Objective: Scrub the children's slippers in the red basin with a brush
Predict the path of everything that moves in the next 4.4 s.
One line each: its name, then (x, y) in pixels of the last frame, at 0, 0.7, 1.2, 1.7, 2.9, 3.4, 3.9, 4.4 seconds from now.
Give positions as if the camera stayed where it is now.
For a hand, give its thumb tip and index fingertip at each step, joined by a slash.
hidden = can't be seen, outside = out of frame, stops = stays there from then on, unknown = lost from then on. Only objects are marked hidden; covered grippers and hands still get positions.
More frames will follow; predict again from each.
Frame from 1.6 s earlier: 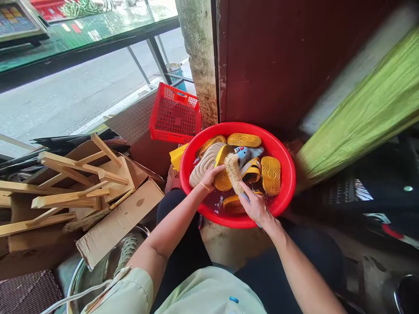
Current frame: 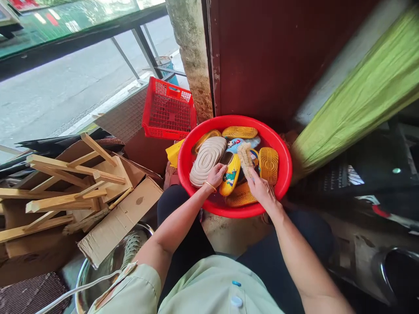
scrub brush with blue handle: (248, 167) (246, 167) (253, 163) (247, 163) (250, 159) (229, 166) (223, 175) (258, 157)
yellow slipper with green dinosaur: (230, 175) (231, 178) (232, 174) (230, 169) (228, 167) (224, 153) hidden hidden
left hand: (227, 166)/(226, 171) (230, 167)/(228, 172) (228, 166)/(225, 171) (221, 159)/(230, 159) (219, 164)/(230, 164) (219, 161)/(225, 157) unknown
right hand: (248, 180)/(247, 168) (247, 182)/(246, 169) (252, 177)/(253, 165) (245, 182)/(247, 170) (250, 176)/(250, 165) (241, 182)/(236, 171) (236, 187)/(225, 177) (258, 175)/(261, 163)

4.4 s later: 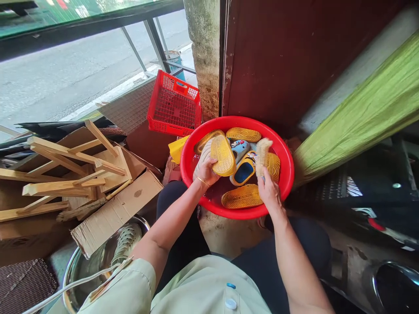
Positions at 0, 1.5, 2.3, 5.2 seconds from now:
scrub brush with blue handle: (262, 160) (248, 182) (250, 190) (255, 164)
right hand: (261, 178)/(264, 166) (249, 192)/(245, 180) (249, 193)/(244, 181) (255, 181)/(255, 170)

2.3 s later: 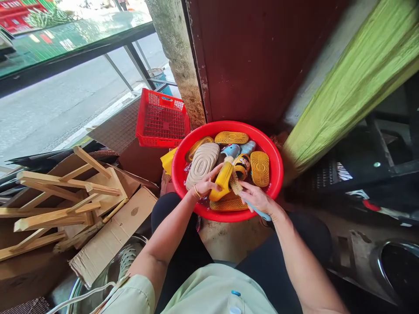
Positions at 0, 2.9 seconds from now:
scrub brush with blue handle: (241, 191) (244, 164)
left hand: (219, 189)/(226, 164) (211, 166)/(222, 168)
right hand: (239, 193)/(235, 183) (246, 181)/(245, 170)

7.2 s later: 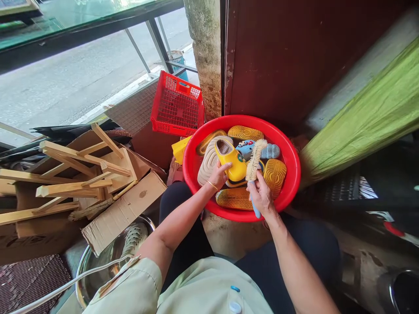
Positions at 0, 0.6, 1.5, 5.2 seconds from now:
scrub brush with blue handle: (253, 170) (253, 172) (257, 164) (254, 182)
yellow slipper with green dinosaur: (230, 159) (230, 159) (228, 158) (202, 151)
yellow slipper with navy trim: (238, 181) (238, 181) (238, 181) (234, 170)
left hand: (233, 165)/(231, 156) (234, 167)/(230, 156) (232, 164)/(226, 154) (237, 180)/(236, 174)
right hand: (249, 183)/(254, 169) (253, 181)/(254, 171) (254, 179)/(255, 170) (255, 186)/(255, 180)

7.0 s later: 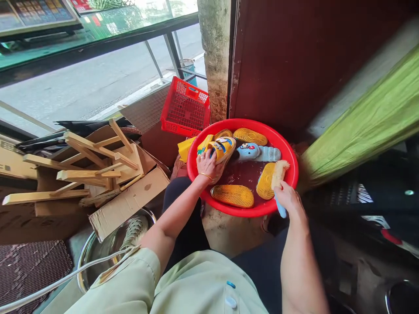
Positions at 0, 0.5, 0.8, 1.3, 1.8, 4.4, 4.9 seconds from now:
scrub brush with blue handle: (279, 181) (280, 180) (279, 179) (279, 176) (280, 168) (226, 177) (268, 164)
yellow slipper with navy trim: (222, 151) (247, 159) (249, 164) (258, 173) stops
yellow slipper with teal lining: (267, 181) (267, 181) (267, 181) (273, 172) (267, 162) (236, 165) (241, 166)
left hand: (223, 164)/(218, 153) (242, 172)/(240, 172) (242, 176)/(242, 171) (273, 196)/(268, 173) (262, 169)/(268, 162) (229, 168)/(236, 171) (230, 176)/(235, 165)
right hand: (277, 187)/(278, 181) (278, 185)/(280, 178) (277, 185)/(279, 178) (277, 183)/(279, 175) (276, 178)/(280, 170) (243, 190)/(238, 178) (265, 181)/(267, 170)

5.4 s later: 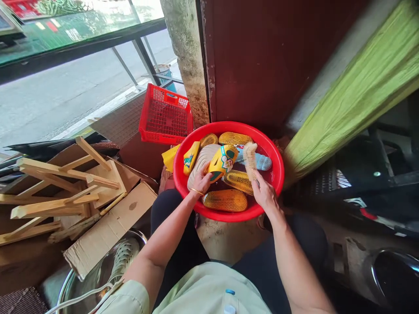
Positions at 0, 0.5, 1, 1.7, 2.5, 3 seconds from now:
scrub brush with blue handle: (251, 164) (250, 170) (238, 180) stops
yellow slipper with teal lining: (222, 162) (224, 175) (225, 177) (226, 179) (225, 185) (225, 179)
left hand: (215, 173)/(215, 162) (218, 179)/(220, 169) unknown
right hand: (255, 181)/(254, 170) (250, 184)/(250, 173) (239, 189)/(238, 180) stops

